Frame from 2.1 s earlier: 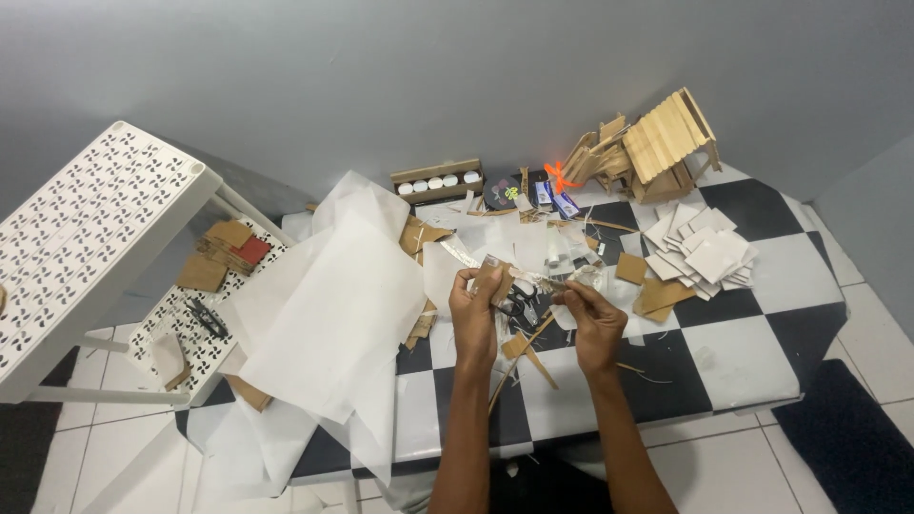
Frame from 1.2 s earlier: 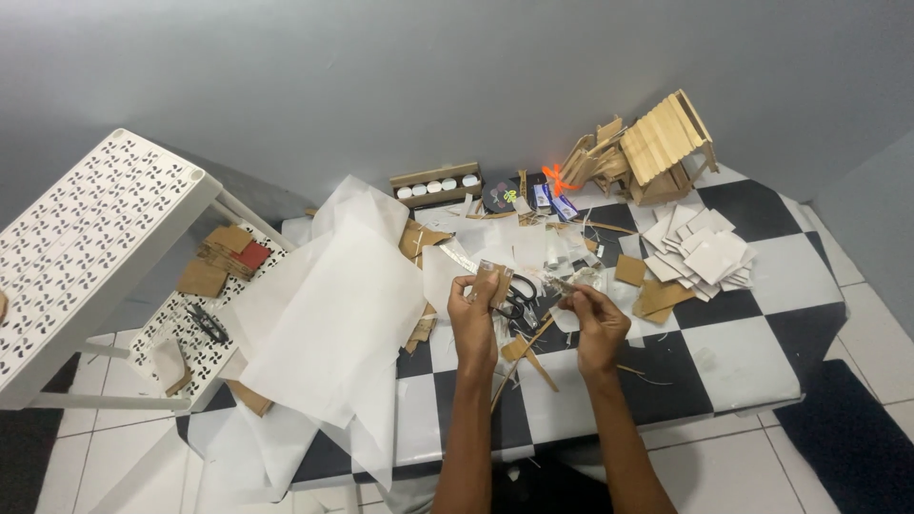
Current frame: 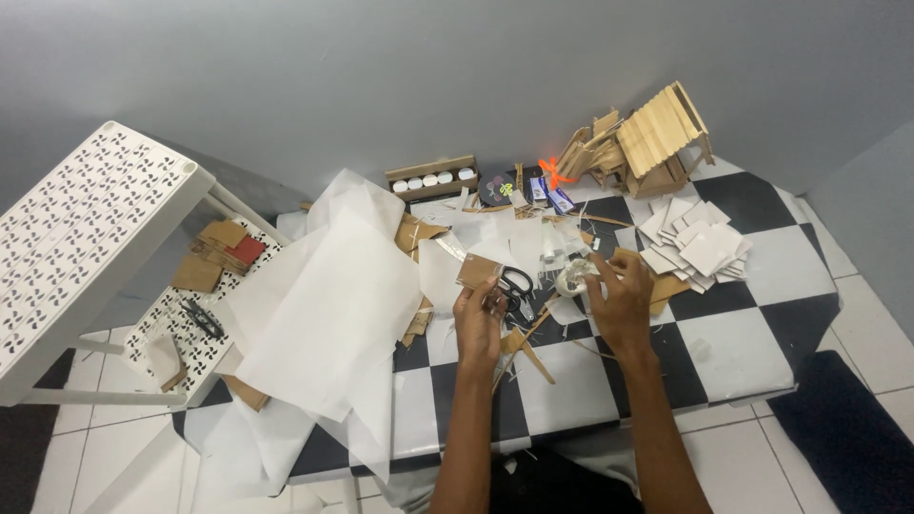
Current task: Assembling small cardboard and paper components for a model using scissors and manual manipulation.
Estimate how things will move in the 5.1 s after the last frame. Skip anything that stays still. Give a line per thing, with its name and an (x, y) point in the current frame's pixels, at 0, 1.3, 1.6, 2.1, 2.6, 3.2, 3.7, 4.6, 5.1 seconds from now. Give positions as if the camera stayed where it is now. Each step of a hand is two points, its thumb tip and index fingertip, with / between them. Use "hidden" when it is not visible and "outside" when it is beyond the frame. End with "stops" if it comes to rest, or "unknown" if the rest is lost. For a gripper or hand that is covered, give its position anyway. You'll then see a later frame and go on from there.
small brown cardboard square: (478, 273) (496, 271) (506, 285) (517, 285) (521, 277) (518, 267) (516, 264) (518, 268) (491, 262)
small white paper square: hidden (514, 283) (519, 282) (523, 282) (523, 277) (519, 267) (518, 264) hidden hidden
left hand: (496, 277)/(490, 277) (501, 287)/(510, 286) (509, 291)/(519, 294) (528, 284)/(523, 276) (519, 275)/(510, 263) (511, 266)/(506, 250) (508, 261)/(501, 249) (482, 264)/(490, 257) (494, 275)/(475, 255)
right hand: (589, 273)/(595, 256) (527, 288)/(532, 283) (532, 289)/(540, 283) (532, 291)/(542, 279) (532, 281)/(538, 273) (533, 264)/(534, 261) (529, 267)/(533, 261) (534, 270)/(531, 268) (505, 279)/(516, 242)

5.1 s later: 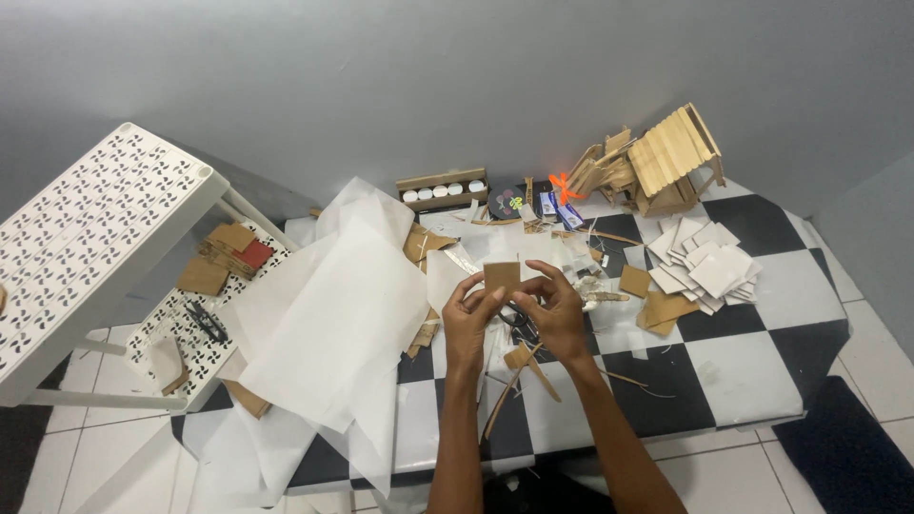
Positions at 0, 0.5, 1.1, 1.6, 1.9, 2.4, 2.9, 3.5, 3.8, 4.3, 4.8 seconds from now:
small brown cardboard square: (501, 278) (457, 166) (468, 261) (479, 265) (482, 266) (485, 270) (495, 274) (471, 276) (476, 279) (480, 279) (484, 282)
black-handled scissors: (520, 320) (501, 306) (515, 317) (520, 323) (521, 324) (524, 326) (528, 323) (516, 322) stops
left hand: (505, 292)/(486, 271) (467, 175)/(461, 170) (485, 272)/(470, 263) (500, 276)/(483, 263) (503, 279)/(486, 266) (504, 282)/(487, 270) (512, 286)/(498, 272) (483, 276)/(478, 268) (493, 282)/(479, 268) (498, 284)/(479, 269) (503, 287)/(485, 272)
right hand: (515, 296)/(527, 259) (508, 309)/(505, 285) (505, 359)/(506, 319) (513, 347)/(511, 313) (514, 348)/(513, 317) (516, 357)/(516, 329) (513, 350)/(518, 325) (511, 349)/(510, 326) (505, 350)/(506, 327) (506, 352)/(508, 332) (502, 345)/(506, 330)

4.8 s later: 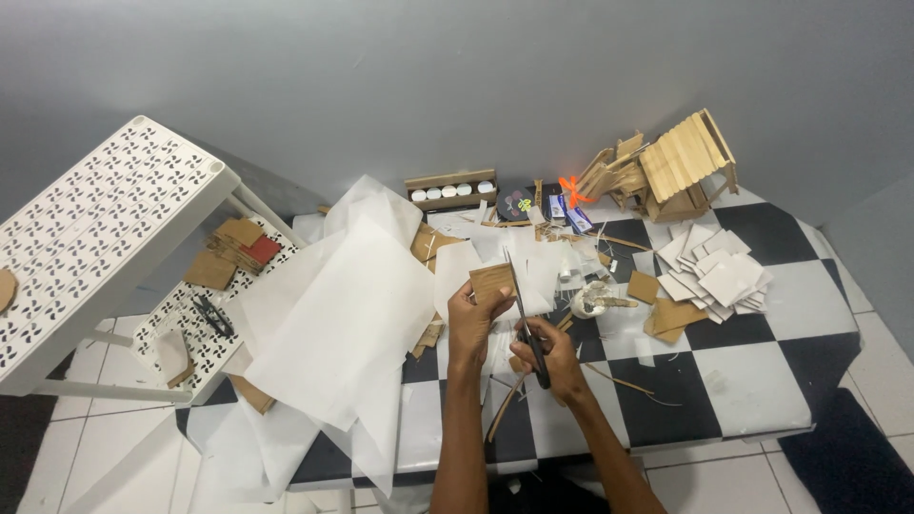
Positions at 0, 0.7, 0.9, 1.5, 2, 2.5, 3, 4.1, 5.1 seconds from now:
left hand: (512, 288)/(494, 272) (493, 280)/(491, 281) (496, 284)/(490, 282) (505, 287)/(501, 282) (508, 287)/(499, 277) (511, 289)/(501, 280) (517, 295)/(510, 286) (491, 286)/(486, 275) (505, 279)/(489, 266)

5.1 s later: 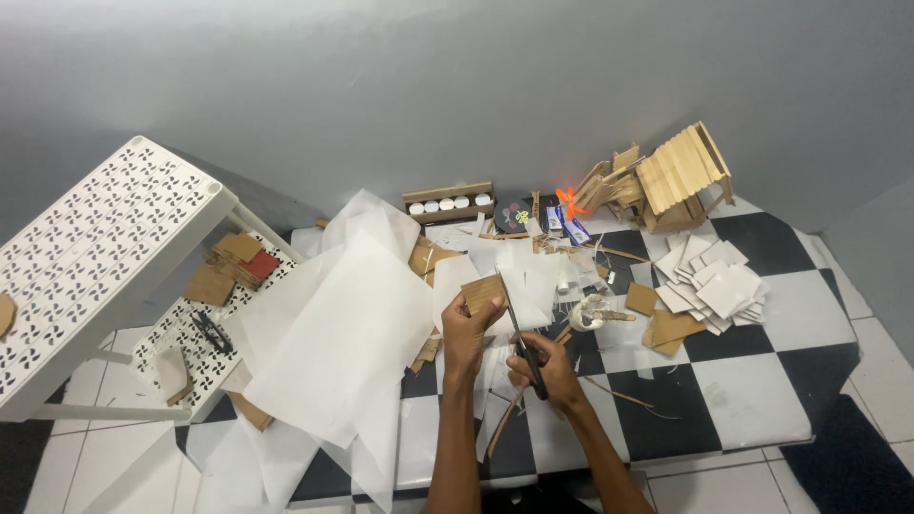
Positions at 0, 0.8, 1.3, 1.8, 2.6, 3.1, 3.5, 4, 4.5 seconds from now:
small brown cardboard square: (486, 296) (475, 303) (453, 296) (416, 296) (403, 298) (409, 291) (405, 221) (440, 239) hidden
black-handled scissors: (520, 338) (526, 350) (517, 351) (518, 312) (545, 355) stops
small white paper square: hidden hidden hidden hidden (403, 298) (409, 291) (405, 221) (440, 239) hidden
medium translucent white paper sheet: (496, 284) (496, 284) (496, 284) (496, 284) (476, 309) (483, 297) (480, 266) (502, 249) (508, 272)
left hand: (503, 296)/(488, 283) (476, 300)/(477, 292) (451, 296)/(450, 290) (416, 303)/(412, 298) (406, 306)/(399, 294) (410, 300)/(396, 288) (407, 233)/(385, 207) (451, 250)/(439, 222) (485, 307)/(469, 278)
right hand: (505, 362)/(508, 344) (519, 349)/(536, 330) (537, 361)/(542, 332) (509, 301)/(514, 298) (455, 323)/(467, 277) (484, 278)/(475, 247) (482, 203)/(452, 188) (477, 241)/(429, 169) (482, 268)/(435, 217)

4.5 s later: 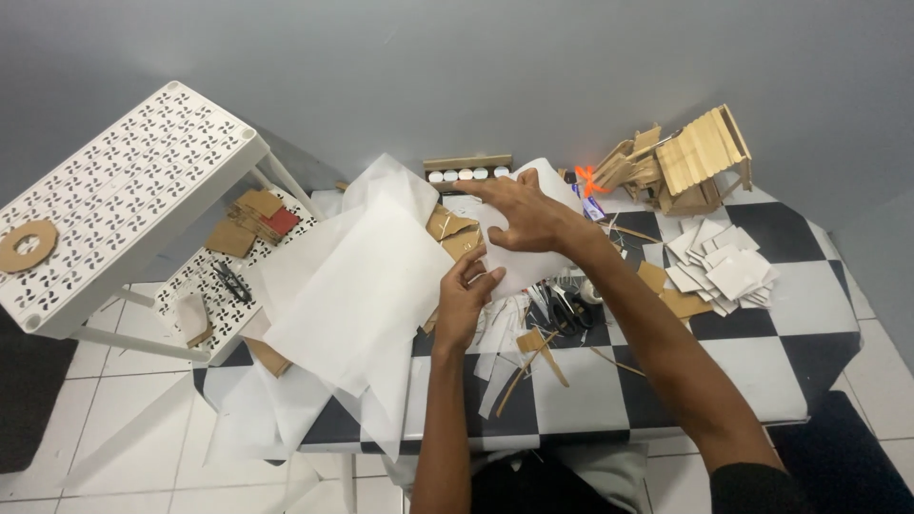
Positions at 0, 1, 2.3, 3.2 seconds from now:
medium translucent white paper sheet: (523, 236) (523, 226) (558, 247) (512, 236)
left hand: (496, 273)/(482, 246) (506, 223)/(487, 196) (503, 281)/(492, 264) (510, 284)/(499, 257)
right hand: (496, 234)/(454, 181) (522, 228)/(526, 224) (564, 250)/(561, 240) (551, 269)/(526, 225)

